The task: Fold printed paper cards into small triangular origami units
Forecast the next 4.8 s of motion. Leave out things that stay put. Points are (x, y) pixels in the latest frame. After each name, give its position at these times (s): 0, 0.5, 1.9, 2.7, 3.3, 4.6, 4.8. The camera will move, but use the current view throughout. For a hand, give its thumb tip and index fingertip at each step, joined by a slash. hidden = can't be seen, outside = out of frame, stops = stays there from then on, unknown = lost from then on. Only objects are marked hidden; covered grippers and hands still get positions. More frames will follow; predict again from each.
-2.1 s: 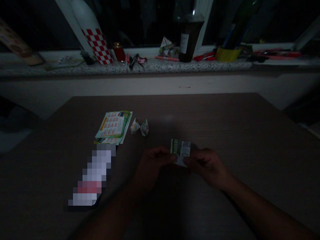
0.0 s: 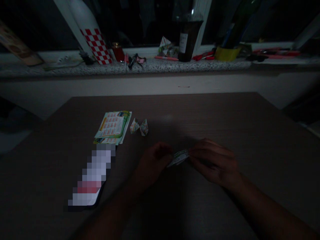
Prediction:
green and white printed paper card: (179, 157) (181, 156) (176, 151) (184, 160) (183, 163) (188, 157) (191, 159)
left hand: (172, 157)/(172, 152) (179, 163)/(182, 163) (160, 151)/(161, 152) (180, 164)/(181, 165) (182, 164)/(181, 167) (178, 160)/(179, 161) (181, 165)/(184, 166)
right hand: (192, 159)/(188, 157) (187, 164)/(183, 165) (193, 159)/(192, 161) (190, 165)/(189, 164) (190, 163)/(190, 161) (185, 160)/(188, 159) (187, 160)/(189, 161)

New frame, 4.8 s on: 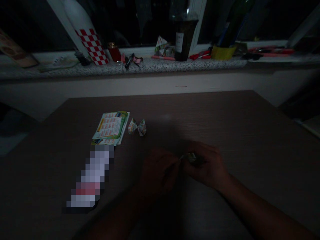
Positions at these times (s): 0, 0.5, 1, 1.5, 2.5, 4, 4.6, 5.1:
green and white printed paper card: (188, 157) (179, 151) (179, 151) (177, 148) (182, 153) (180, 158) stops
left hand: (179, 164)/(181, 165) (169, 155)/(170, 156) (176, 161)/(177, 158) (174, 156)/(174, 157) (168, 169)/(184, 155) (174, 159)/(173, 160) stops
right hand: (185, 159)/(186, 160) (197, 143)/(194, 144) (187, 148)/(189, 142) (185, 151)/(187, 138) (185, 150)/(185, 139) (183, 165)/(179, 159) (183, 166)/(177, 159) (184, 166)/(174, 160)

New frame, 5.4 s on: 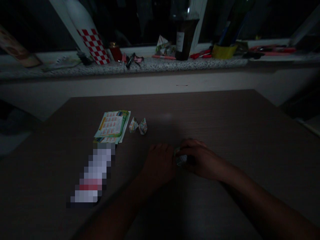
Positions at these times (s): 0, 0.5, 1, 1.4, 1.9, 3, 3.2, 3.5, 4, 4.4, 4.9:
green and white printed paper card: (180, 157) (178, 157) (176, 157) (179, 159) (178, 157) (181, 157) (180, 158) (187, 144) (179, 145) (180, 160) (179, 161)
left hand: (174, 157)/(173, 157) (175, 162)/(168, 159) (162, 159)/(161, 159) (176, 165)/(180, 160) (177, 166)/(180, 161) (178, 163)/(178, 165) (171, 159)/(172, 160) (158, 150)/(158, 150) (170, 151)/(172, 151) (172, 165)/(176, 152) (177, 172)/(180, 162)
right hand: (186, 166)/(175, 158) (185, 165)/(175, 157) (184, 166)/(176, 155) (185, 169)/(178, 158) (183, 167)/(178, 161) (185, 168)/(181, 169) (188, 167)/(186, 168) (201, 152)/(198, 153) (193, 148)/(196, 146) (184, 149)/(180, 147) (186, 171)/(179, 159)

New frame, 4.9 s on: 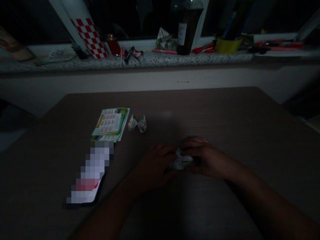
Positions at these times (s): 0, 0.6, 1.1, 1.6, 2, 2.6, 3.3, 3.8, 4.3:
left hand: (177, 171)/(181, 161) (177, 167)/(178, 166) (174, 164)/(172, 164) (174, 159)/(172, 160) (174, 158)/(171, 158) (177, 158)/(171, 157) (167, 160)/(161, 161) (166, 160)/(164, 161) (174, 161)/(170, 154)
right hand: (187, 170)/(179, 158) (186, 167)/(179, 160) (186, 162)/(180, 159) (184, 159)/(181, 158) (182, 161)/(179, 157) (185, 160)/(179, 157) (190, 160)/(180, 156) (192, 156)/(178, 148) (183, 152)/(184, 147)

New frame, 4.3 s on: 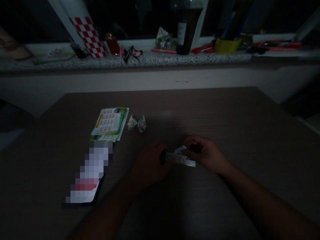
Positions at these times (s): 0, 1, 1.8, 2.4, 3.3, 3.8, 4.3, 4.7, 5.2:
green and white printed paper card: (181, 157) (178, 154) (179, 153) (185, 150) (179, 153) (176, 154) (177, 156) stops
left hand: (173, 160)/(170, 154) (177, 156)/(177, 153) (171, 152)/(171, 149) (173, 151)/(173, 157) (180, 157)/(179, 153) (174, 153)/(176, 152) (175, 155)/(176, 155) (176, 155)/(178, 155) (177, 156)/(179, 154)
right hand: (183, 152)/(183, 146) (179, 159)/(181, 155) (185, 155)/(183, 151) (186, 152)/(186, 146) (183, 155)/(183, 142) (185, 151)/(183, 145) (186, 151)/(187, 157) (186, 150)/(191, 160) (187, 151)/(195, 163)

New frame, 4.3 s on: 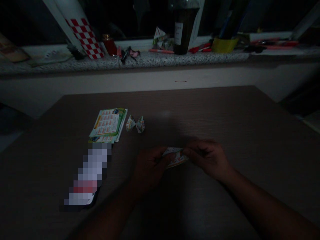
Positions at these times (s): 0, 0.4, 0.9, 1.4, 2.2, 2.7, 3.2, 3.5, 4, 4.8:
left hand: (174, 155)/(175, 155) (175, 155)/(177, 155) (176, 156)/(178, 155) (177, 156)/(178, 154) (177, 156)/(177, 153) (181, 160)/(177, 152) stops
right hand: (184, 151)/(186, 157) (185, 151)/(190, 160) (185, 151)/(194, 163) (185, 151)/(195, 166) (186, 151)/(196, 163) (182, 155)/(192, 165) (182, 158)/(187, 165) stops

